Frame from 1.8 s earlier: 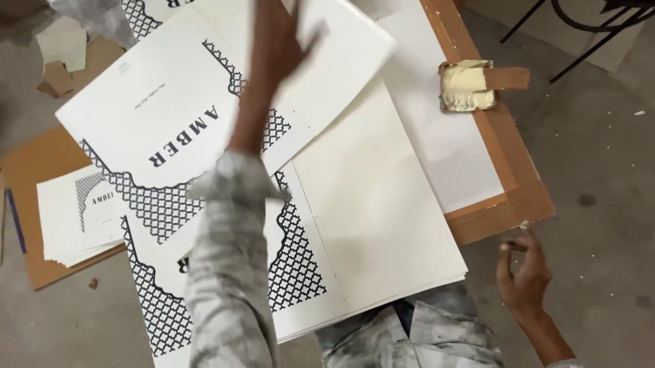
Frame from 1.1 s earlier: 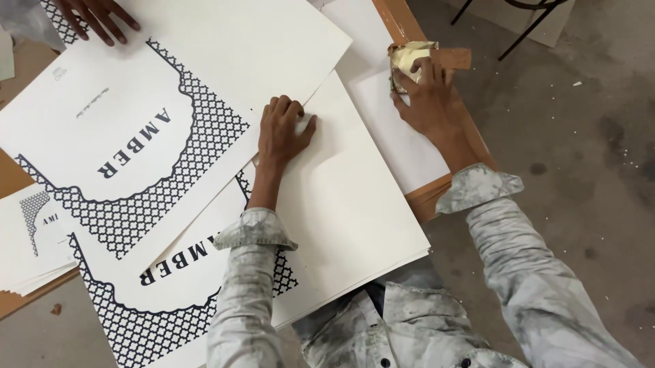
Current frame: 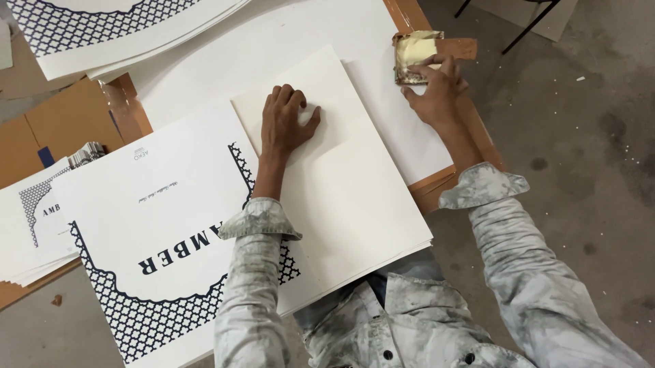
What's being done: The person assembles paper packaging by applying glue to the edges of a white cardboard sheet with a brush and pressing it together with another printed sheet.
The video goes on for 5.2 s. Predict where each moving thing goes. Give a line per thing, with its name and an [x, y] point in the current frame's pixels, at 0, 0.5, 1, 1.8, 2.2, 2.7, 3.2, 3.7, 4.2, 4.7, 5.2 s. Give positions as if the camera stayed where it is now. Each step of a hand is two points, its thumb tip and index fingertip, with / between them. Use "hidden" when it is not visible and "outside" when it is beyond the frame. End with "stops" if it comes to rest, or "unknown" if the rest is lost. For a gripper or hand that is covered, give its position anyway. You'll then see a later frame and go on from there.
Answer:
left hand: [316, 110]/[301, 110] [314, 111]/[301, 110] [314, 110]/[300, 109] [308, 107]/[290, 105] [307, 109]/[289, 102] [305, 96]/[271, 73] [303, 98]/[270, 75] [305, 97]/[271, 74] [306, 94]/[272, 73] [307, 91]/[274, 68] [307, 90]/[274, 66]
right hand: [403, 93]/[410, 73] [408, 97]/[414, 75] [410, 95]/[412, 79] [425, 86]/[420, 70] [428, 86]/[419, 69] [367, 84]/[362, 67] [335, 60]/[321, 47] [354, 79]/[335, 68] [384, 121]/[358, 111] [408, 162]/[383, 151] [428, 196]/[408, 188]

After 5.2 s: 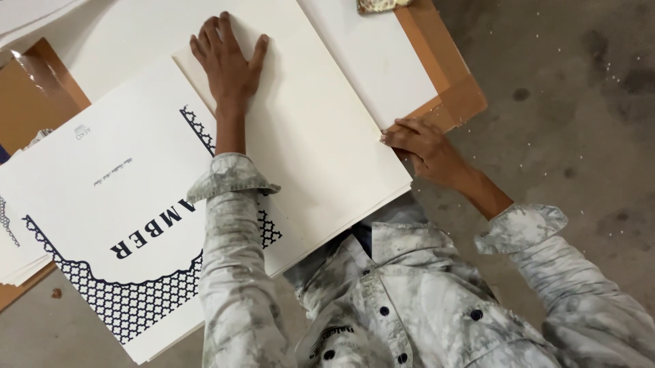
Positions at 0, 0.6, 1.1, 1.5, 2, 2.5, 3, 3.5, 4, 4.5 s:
right hand: [407, 145]/[384, 138] [439, 181]/[409, 175] [448, 180]/[426, 174] [357, 86]/[338, 63] [322, 38]/[287, 24] [441, 170]/[395, 169] [369, 85]/[347, 63] [301, 8]/outside [333, 35]/[294, 20] [364, 110]/[339, 89]

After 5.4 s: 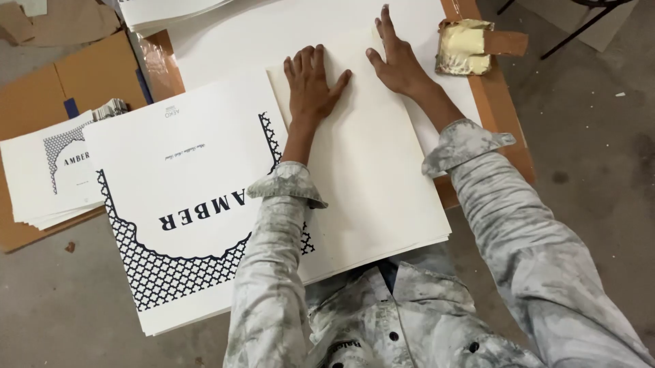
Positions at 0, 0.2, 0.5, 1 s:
left hand: [349, 72]/[318, 45] [349, 70]/[318, 44] [349, 67]/[318, 41] [350, 59]/[316, 32]
right hand: [370, 53]/[389, 3] [383, 90]/[399, 45] [429, 231]/[445, 192] [479, 252]/[503, 218]

